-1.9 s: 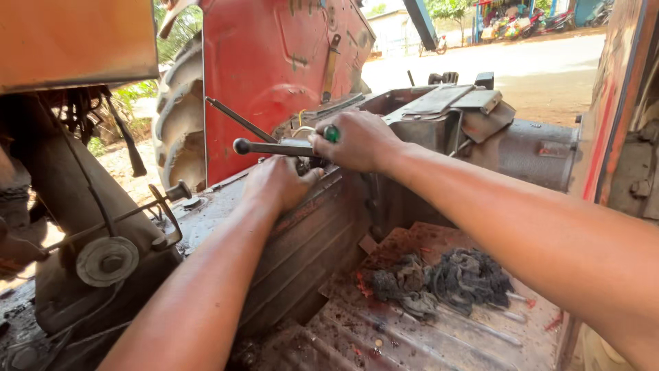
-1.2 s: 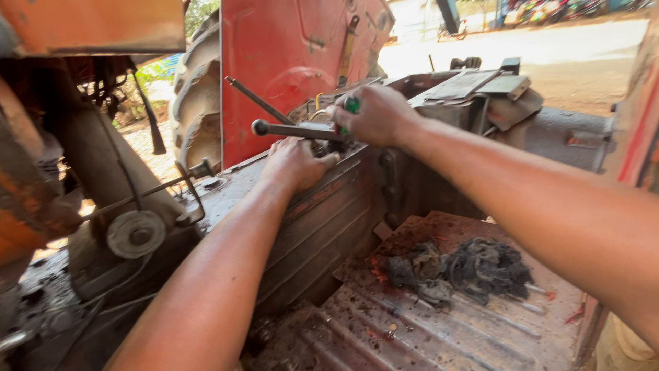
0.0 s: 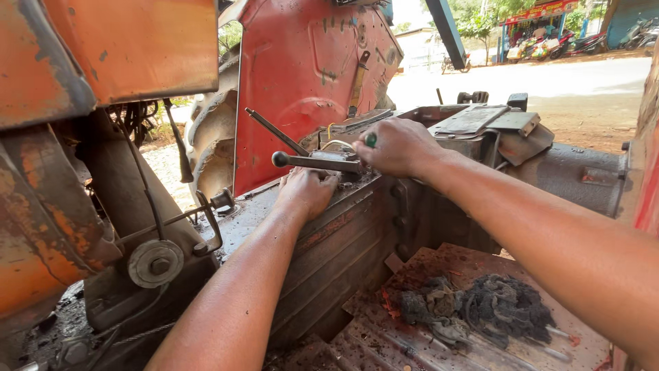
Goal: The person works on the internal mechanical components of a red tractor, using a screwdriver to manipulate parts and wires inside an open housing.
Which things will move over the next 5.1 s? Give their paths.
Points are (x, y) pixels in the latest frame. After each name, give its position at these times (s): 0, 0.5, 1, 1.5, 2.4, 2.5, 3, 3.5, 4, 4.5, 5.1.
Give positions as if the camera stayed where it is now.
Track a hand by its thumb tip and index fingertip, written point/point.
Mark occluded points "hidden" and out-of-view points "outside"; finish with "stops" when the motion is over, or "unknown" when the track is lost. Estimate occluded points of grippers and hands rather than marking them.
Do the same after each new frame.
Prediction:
green-handled screwdriver: (367, 144) (388, 166) (366, 170) (355, 162) (397, 183) (408, 172) (397, 185) (396, 180) (396, 181) (394, 183) (366, 178)
left hand: (335, 177)/(327, 178) (333, 172)/(323, 161) (325, 170)/(320, 168) (327, 170)/(315, 170) (339, 189)/(324, 171) (338, 189)/(325, 171) (337, 188)/(322, 175) (337, 190)/(323, 180) (334, 188)/(321, 177) (336, 188)/(321, 173) (337, 187)/(325, 179)
right hand: (357, 142)/(362, 152) (381, 154)/(376, 168) (368, 152)/(357, 167) (346, 140)/(345, 165) (380, 196)/(383, 196) (385, 181)/(384, 184) (386, 181)/(372, 176) (406, 170)/(389, 168) (406, 173)/(386, 173) (401, 172)/(382, 177) (353, 169)/(358, 170)

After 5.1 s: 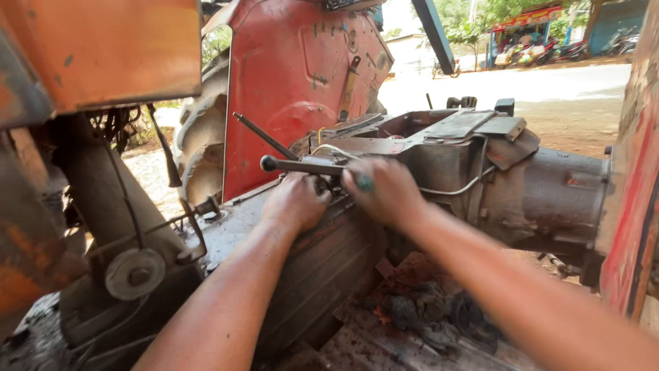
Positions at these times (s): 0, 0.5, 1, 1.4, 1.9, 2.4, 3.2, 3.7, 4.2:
green-handled screwdriver: (360, 182) (327, 192) (320, 184) (318, 181) (320, 186) (322, 192) (312, 203) (311, 203) (364, 153)
left hand: (331, 191)/(319, 183) (318, 193)/(317, 187) (307, 174)/(307, 172) (314, 169)/(312, 149) (316, 186)/(320, 148) (314, 168)/(311, 177) (312, 163)/(310, 175) (312, 173)/(307, 181) (309, 163)/(299, 185)
right hand: (347, 174)/(352, 175) (329, 188)/(337, 189) (326, 183)/(333, 176) (322, 188)/(332, 180) (323, 198)/(323, 187) (327, 201)/(326, 182) (298, 214)/(320, 196) (304, 220)/(320, 200) (346, 158)/(346, 160)

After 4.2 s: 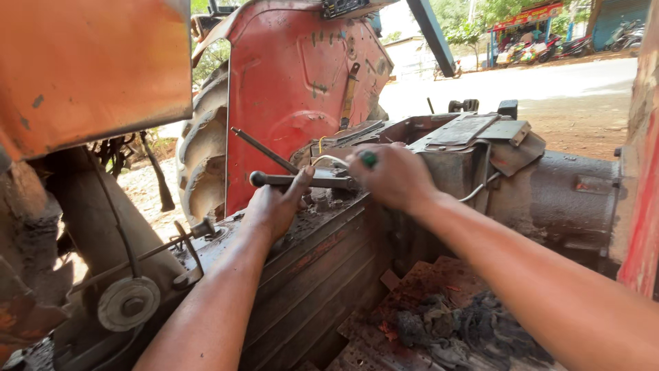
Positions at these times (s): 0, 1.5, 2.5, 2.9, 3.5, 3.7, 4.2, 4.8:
green-handled screwdriver: (366, 162) (377, 214) (369, 193) (359, 163) (398, 176) (381, 195) (375, 195) (360, 166)
left hand: (309, 173)/(300, 195) (316, 181)/(301, 186) (318, 197)/(321, 195) (316, 192)/(317, 189) (318, 195)/(311, 194) (317, 197)/(313, 193) (321, 196)/(316, 191) (326, 196)/(318, 197)
right hand: (347, 168)/(347, 169) (363, 208)/(362, 206) (373, 176)/(356, 186) (346, 153)/(341, 176) (389, 168)/(379, 177) (390, 174)/(373, 188) (380, 188)/(363, 195) (350, 157)/(352, 179)

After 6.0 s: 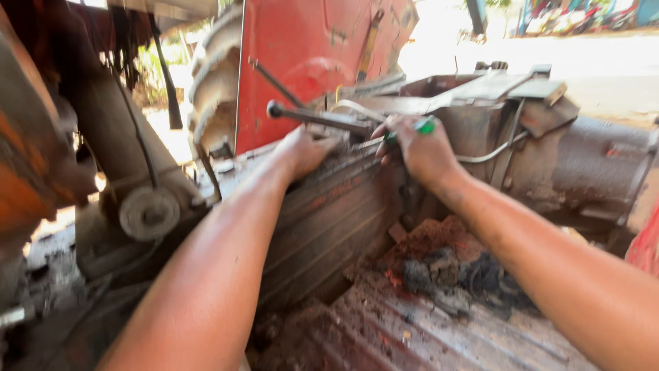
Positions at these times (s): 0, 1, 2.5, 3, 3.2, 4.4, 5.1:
green-handled screwdriver: (394, 135) (380, 163) (356, 160) (357, 156) (365, 153) (352, 141) (368, 135)
left hand: (336, 142)/(329, 138) (319, 125)/(305, 135) (312, 133)/(307, 146) (306, 124)/(296, 140) (305, 124)/(296, 141) (306, 121)/(300, 134) (317, 133)/(305, 145)
right hand: (393, 116)/(376, 134) (376, 145)/(358, 162) (354, 147)/(341, 160) (348, 144)/(337, 150) (354, 143)/(341, 155) (335, 133)/(329, 143) (356, 126)/(347, 144)

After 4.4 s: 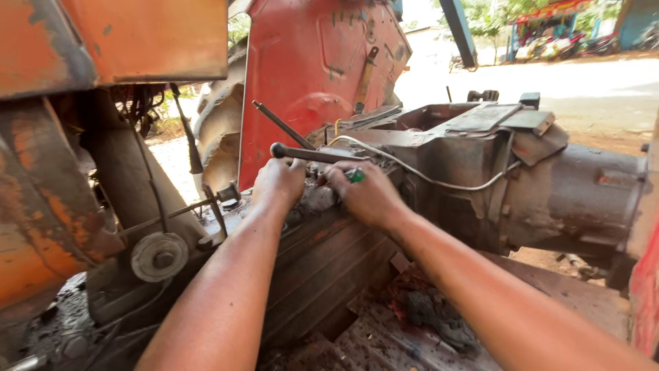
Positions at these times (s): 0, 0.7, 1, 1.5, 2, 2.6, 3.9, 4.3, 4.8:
green-handled screwdriver: (348, 176) (362, 171) (398, 175) (401, 189) (367, 184) (391, 182) (423, 190) (385, 214) (401, 199)
left hand: (303, 158)/(297, 169) (314, 168)/(303, 179) (316, 170)/(313, 171) (328, 177)/(318, 176) (328, 174)/(317, 172) (328, 175)/(318, 172) (336, 173)/(325, 178) (332, 176)/(325, 178) (332, 178)/(324, 178)
right hand: (331, 170)/(325, 179) (351, 163)/(343, 179) (390, 160)/(373, 179) (395, 172)/(381, 196) (357, 177)/(352, 179) (382, 166)/(368, 186) (413, 180)/(396, 195) (379, 195)/(367, 211) (391, 189)/(380, 205)

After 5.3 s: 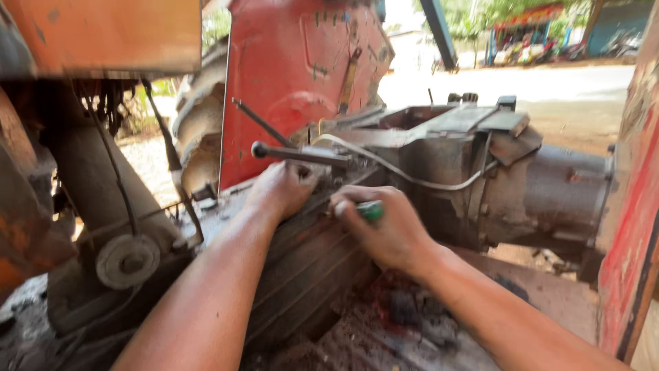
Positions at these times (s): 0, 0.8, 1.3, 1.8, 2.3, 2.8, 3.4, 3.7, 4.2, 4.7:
green-handled screwdriver: (356, 210) (400, 171) (375, 143) (387, 139) (365, 137) (366, 129) (368, 137) (369, 133) (373, 122) (377, 132)
left hand: (317, 175)/(308, 175) (319, 173)/(310, 171) (320, 171)/(309, 171) (319, 172)/(310, 169) (327, 183)/(312, 179) (372, 197)/(362, 168) (366, 169)/(363, 157) (370, 171)/(362, 156) (373, 189)/(359, 166) (374, 191)/(360, 151)
right hand: (350, 192)/(344, 203) (374, 181)/(370, 182) (353, 143)/(357, 151) (369, 146)/(372, 147) (353, 134)/(364, 139) (355, 132)/(374, 136) (357, 132)/(368, 126) (361, 130)/(359, 104) (369, 124)/(365, 91) (373, 124)/(370, 101)

